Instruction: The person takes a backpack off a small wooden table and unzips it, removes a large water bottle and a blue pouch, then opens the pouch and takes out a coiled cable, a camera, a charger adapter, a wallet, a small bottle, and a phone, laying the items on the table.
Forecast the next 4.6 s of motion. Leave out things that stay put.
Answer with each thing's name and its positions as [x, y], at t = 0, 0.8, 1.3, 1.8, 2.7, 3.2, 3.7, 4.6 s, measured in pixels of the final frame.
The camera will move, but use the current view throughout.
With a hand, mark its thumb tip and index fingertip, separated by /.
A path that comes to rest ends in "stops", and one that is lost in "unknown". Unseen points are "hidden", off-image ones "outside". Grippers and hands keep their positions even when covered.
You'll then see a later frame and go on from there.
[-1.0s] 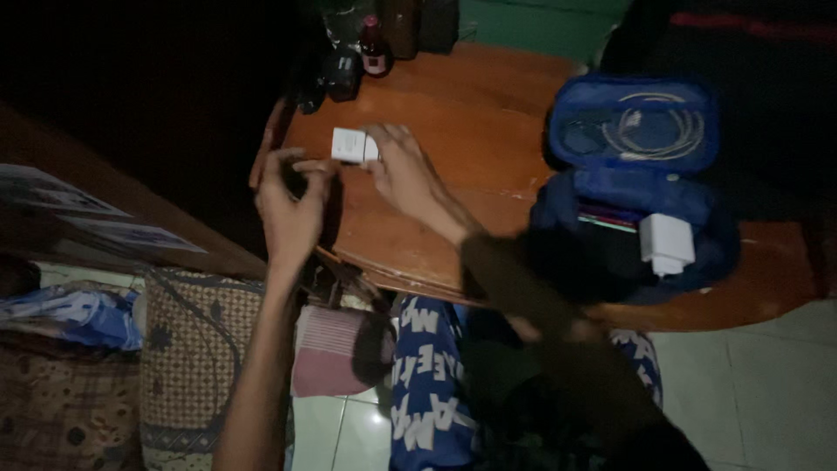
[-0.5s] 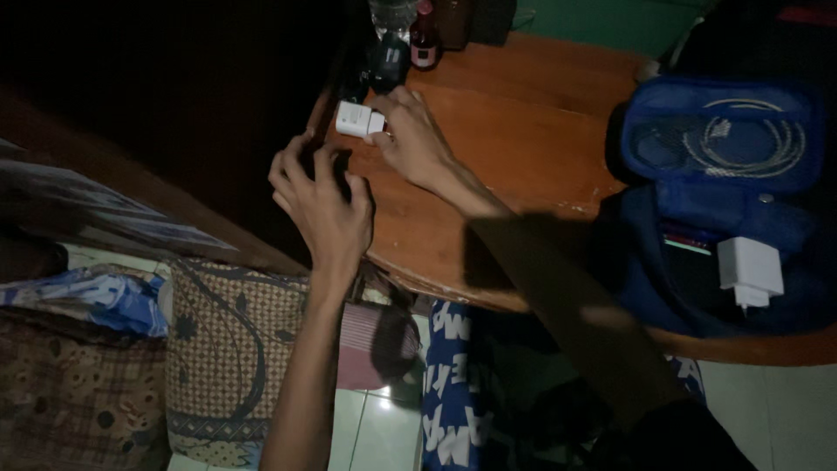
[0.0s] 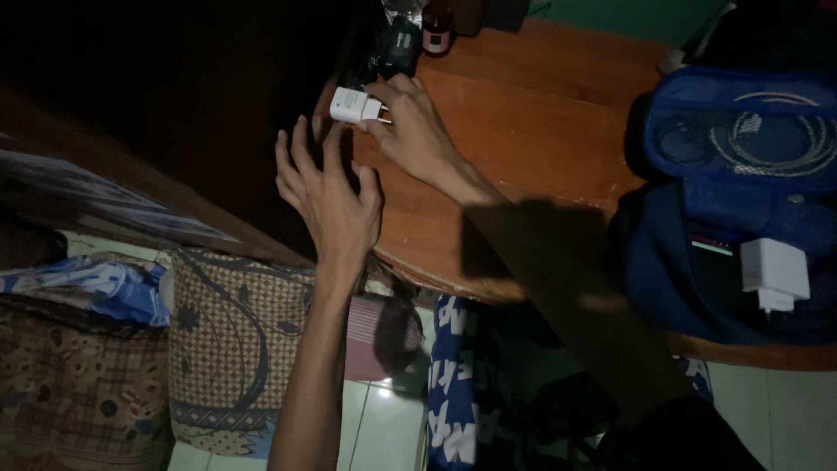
large white charger adapter: [776, 272] [776, 272] [776, 272] [755, 257] [771, 255] outside outside [515, 215]
left hand: [360, 167]/[336, 123] [368, 168]/[361, 120] [658, 191]/[703, 142] [756, 269]/[713, 254] [756, 282]/[743, 228] [815, 240]/[805, 152] [814, 260]/[828, 173] [450, 229]/[454, 164]
right hand: [365, 124]/[367, 89] [427, 158]/[419, 117] [676, 190]/[670, 164] [788, 227]/[780, 205] [796, 243]/[787, 223] [835, 242]/outside [806, 258]/outside [509, 241]/[527, 182]

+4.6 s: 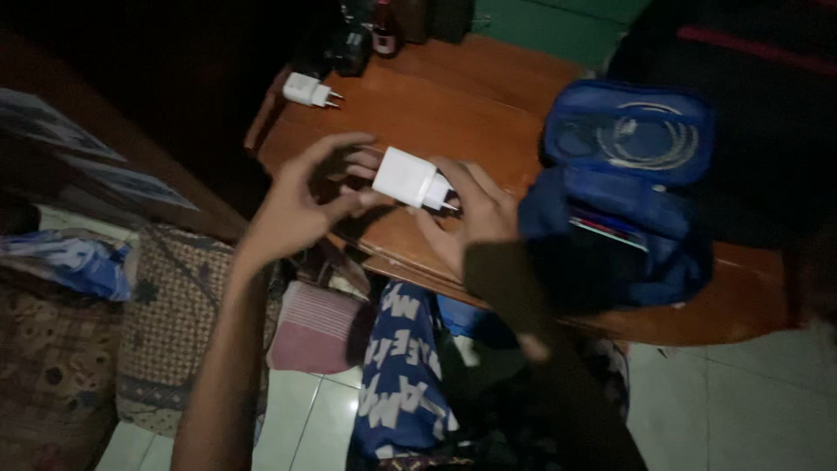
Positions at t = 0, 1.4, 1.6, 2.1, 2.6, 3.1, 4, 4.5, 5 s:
large white charger adapter: [411, 179] [301, 117] stops
black smartphone: [602, 255] [602, 255] [602, 255] [602, 255] [602, 255] [602, 255] [585, 254] [584, 253] [595, 255]
left hand: [368, 197]/[372, 140] [286, 139]/[292, 112] [286, 141]/[294, 113] [286, 149]/[290, 106] [478, 207]/[493, 181] [558, 243]/[566, 225] [543, 245]/[549, 231] [545, 246]/[549, 232] [558, 240]/[558, 215]
right hand: [418, 211]/[434, 160] [311, 142]/[335, 104] [307, 142]/[336, 103] [324, 148]/[351, 99] [483, 287]/[484, 259] [592, 266]/[602, 231] [610, 282]/[606, 238] [606, 283]/[607, 227] [616, 268]/[614, 219]

